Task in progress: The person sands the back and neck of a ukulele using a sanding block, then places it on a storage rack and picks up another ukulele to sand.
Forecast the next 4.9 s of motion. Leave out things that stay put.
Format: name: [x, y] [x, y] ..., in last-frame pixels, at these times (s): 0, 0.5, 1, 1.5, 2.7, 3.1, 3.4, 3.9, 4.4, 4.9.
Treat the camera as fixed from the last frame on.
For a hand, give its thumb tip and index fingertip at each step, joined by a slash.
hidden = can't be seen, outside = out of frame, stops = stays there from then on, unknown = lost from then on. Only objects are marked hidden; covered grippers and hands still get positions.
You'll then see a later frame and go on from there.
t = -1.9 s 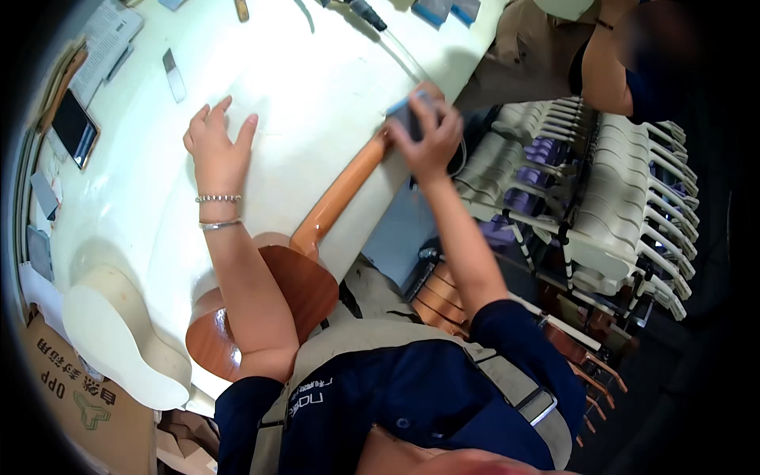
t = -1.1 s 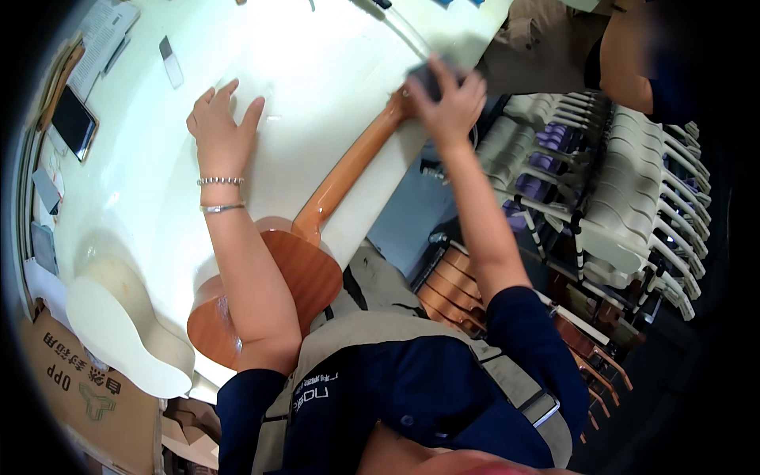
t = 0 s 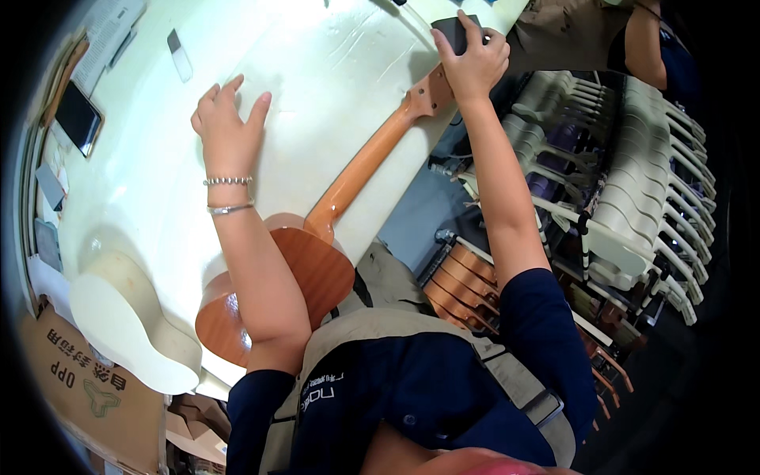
reddish-brown ukulele: [313, 252] [313, 252] [313, 252] [313, 252] [300, 238] [305, 194] [359, 225] [476, 379] [423, 474] [454, 469]
gray and blue sanding block: [455, 33] [451, 78] [432, 103] [458, 47] [322, 72] stops
left hand: [266, 98]/[239, 79] [268, 99]/[239, 82] [264, 102]/[238, 85] [268, 102]/[243, 82] [210, 284]/[166, 275] [214, 222]/[174, 203] [265, 212]/[233, 179] [463, 325]/[458, 313] [400, 298]/[394, 288] [367, 242]/[360, 241]
right hand: [435, 34]/[458, 17] [426, 77]/[453, 60] [411, 114]/[432, 90] [432, 51]/[454, 34] [416, 157]/[472, 171] [433, 155]/[430, 152] [470, 236]/[465, 233] [511, 422]/[506, 416] outside outside

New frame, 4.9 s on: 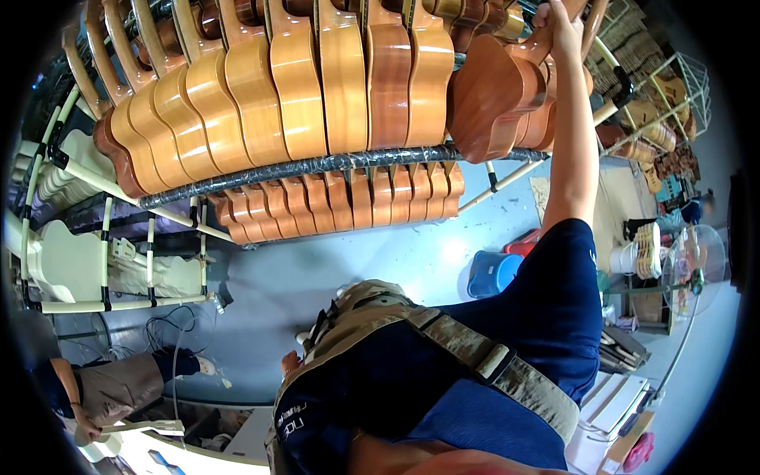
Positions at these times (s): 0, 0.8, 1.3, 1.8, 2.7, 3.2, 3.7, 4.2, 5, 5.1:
honey-colored ukulele: [431, 71] [425, 64] [460, 121] [207, 369] outside [318, 466] outside stops
gray and blue sanding block: outside outside outside outside outside outside outside [198, 464] outside [193, 474]
left hand: [294, 351]/[299, 356] [302, 359]/[302, 361] [315, 361]/[316, 362] [226, 376]/[245, 357] outside outside outside outside outside outside
right hand: outside/[547, 10] outside [503, 51]/[506, 34] [199, 382]/[199, 349] outside outside outside [206, 462]/[191, 462] [205, 474]/[197, 473] [204, 474]/[195, 472]

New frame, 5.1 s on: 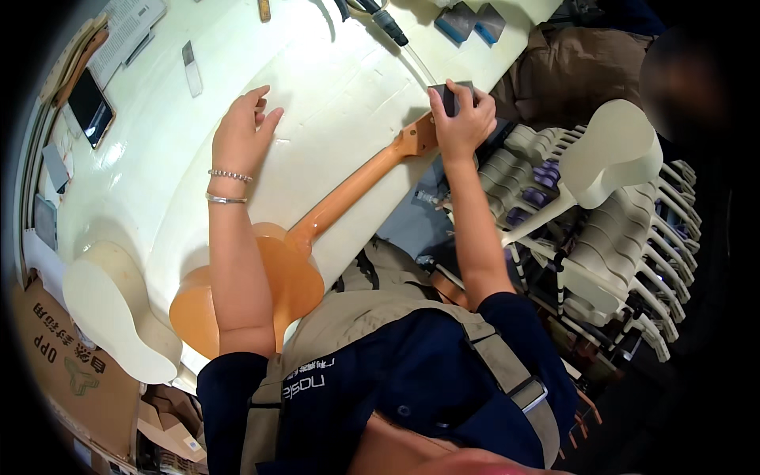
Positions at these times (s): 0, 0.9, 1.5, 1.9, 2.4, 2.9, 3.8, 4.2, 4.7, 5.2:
gray and blue sanding block: [450, 97] [416, 136] [456, 109] [461, 113] [425, 145] [430, 141] [465, 100] [456, 91] [396, 118] [450, 95]
right hand: [426, 100]/[444, 94] [398, 130]/[416, 121] [434, 111]/[452, 106] [443, 112]/[461, 109] [408, 145]/[426, 137] [415, 134]/[433, 126] [442, 97]/[459, 95] [433, 89]/[452, 85] [384, 109]/[404, 100] [423, 92]/[443, 85]

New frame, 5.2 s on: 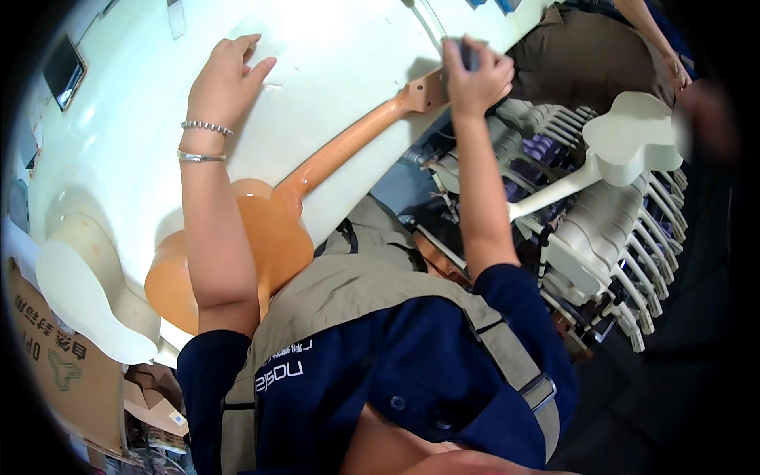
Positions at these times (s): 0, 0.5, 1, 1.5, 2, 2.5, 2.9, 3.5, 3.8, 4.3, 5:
honey-colored ukulele: [273, 218] [273, 218] [273, 218] [243, 209] [274, 258] [437, 350] [379, 438] [405, 438] [400, 428] [393, 421] hidden
gray and blue sanding block: [463, 55] [489, 48] [448, 12] stops
left hand: [268, 59]/[254, 38] [271, 60]/[257, 36] [159, 213]/[120, 202] [164, 264]/[129, 271] [170, 256]/[151, 231] [397, 305]/[405, 289] [386, 301]/[386, 294] [385, 314]/[385, 307] [376, 307]/[376, 300] [368, 315]/[366, 309] [391, 299]/[391, 290]
right hand: [434, 48]/[456, 44] [467, 37]/[487, 35] [342, 65]/[359, 45] [358, 83]/[421, 98] [463, 267]/[497, 230] [490, 406]/[498, 395] [407, 468]/[407, 466] [428, 462]/[426, 462] [422, 447]/[418, 464] [453, 431]/[455, 426] [460, 450]/[462, 450]

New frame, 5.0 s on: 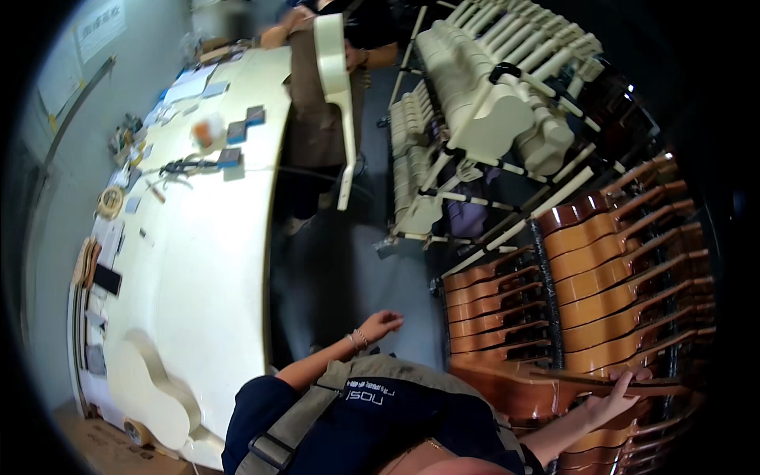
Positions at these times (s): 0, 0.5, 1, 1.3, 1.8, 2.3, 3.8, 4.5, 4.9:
dark mahogany ukulele: [534, 392] [289, 269] [227, 312] [223, 318] [214, 278] stops
gray and blue sanding block: [230, 157] [230, 157] [230, 157] [238, 158] [261, 160] [254, 186] [258, 200] [265, 185] [260, 191]
left hand: [403, 322]/[404, 318] [200, 344]/[207, 314] [160, 359]/[174, 378] [162, 340]/[153, 360] [184, 222]/[167, 215] [189, 215]/[179, 215] [194, 224]/[185, 224] stops
right hand: [631, 373]/[639, 370] [361, 167]/[344, 165] [246, 244]/[257, 258] [237, 161]/[254, 158] [265, 170]/[263, 152] [261, 195]/[258, 181] [268, 206]/[266, 192] [274, 192]/[274, 178] [268, 198]/[270, 184]

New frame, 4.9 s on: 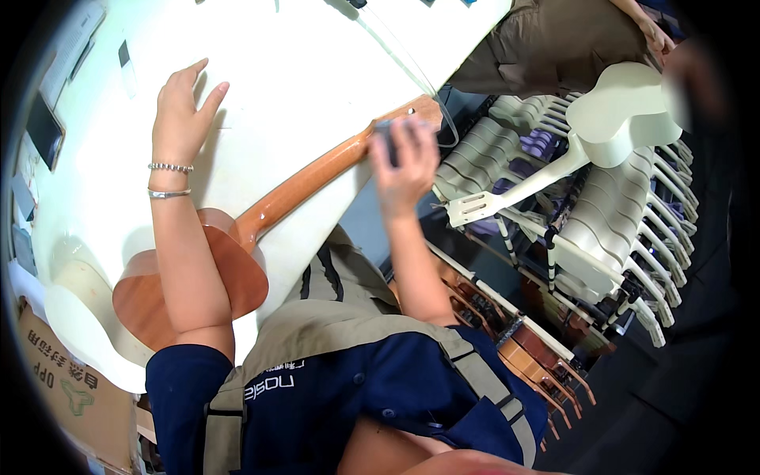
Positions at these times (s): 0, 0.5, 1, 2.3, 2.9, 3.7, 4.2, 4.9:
dark mahogany ukulele: [233, 252] [233, 252] [233, 252] [233, 257] [234, 252] [223, 262] [221, 259] [212, 258]
gray and blue sanding block: [395, 140] [367, 126] [393, 69] [392, 142] [413, 141] [432, 131] [458, 87] [437, 157]
left hand: [222, 84]/[202, 62] [226, 85]/[206, 62] [228, 83]/[206, 61] [350, 157]/[389, 115] [371, 147]/[417, 117] [385, 137]/[433, 116] [426, 83]/[465, 65] [387, 149]/[433, 153]
right hand: [386, 135]/[407, 118] [361, 120]/[374, 102] [376, 71]/[389, 53] [237, 237]/[236, 201] [234, 231]/[230, 196] [244, 225]/[241, 206] stops

